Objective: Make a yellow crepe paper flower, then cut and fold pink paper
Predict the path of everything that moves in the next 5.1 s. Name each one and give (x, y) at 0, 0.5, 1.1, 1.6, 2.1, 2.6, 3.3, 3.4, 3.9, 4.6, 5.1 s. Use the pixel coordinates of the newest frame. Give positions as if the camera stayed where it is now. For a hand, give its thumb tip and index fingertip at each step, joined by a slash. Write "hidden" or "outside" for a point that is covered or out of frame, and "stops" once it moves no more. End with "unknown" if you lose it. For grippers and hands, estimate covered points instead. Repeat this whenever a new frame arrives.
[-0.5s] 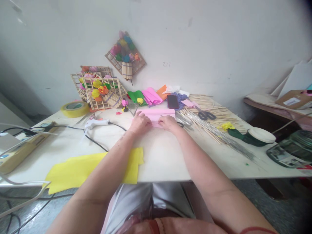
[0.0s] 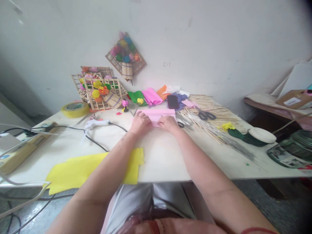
small black-handled scissors: (180, 124) (180, 124) (180, 124) (180, 124) (180, 124) (180, 124) (171, 121) (171, 121) (173, 114) (160, 108) (159, 108)
left hand: (152, 124)/(152, 123) (156, 120)/(158, 128) (153, 122)/(155, 121) (151, 119)/(153, 119) (152, 122)/(154, 120) (152, 123)/(152, 119) (153, 123)/(153, 119) (154, 122)/(153, 119) (153, 122)/(154, 120) (154, 123)/(155, 122) (155, 122)/(154, 123)
right hand: (159, 123)/(158, 123) (160, 121)/(160, 121) (158, 124)/(156, 124) (159, 120)/(161, 119) (167, 116)/(168, 116) (170, 117)/(170, 114) (174, 124)/(173, 122) (175, 124)/(175, 122) (179, 119)/(175, 115) (163, 112)/(161, 107) (163, 112)/(160, 107)

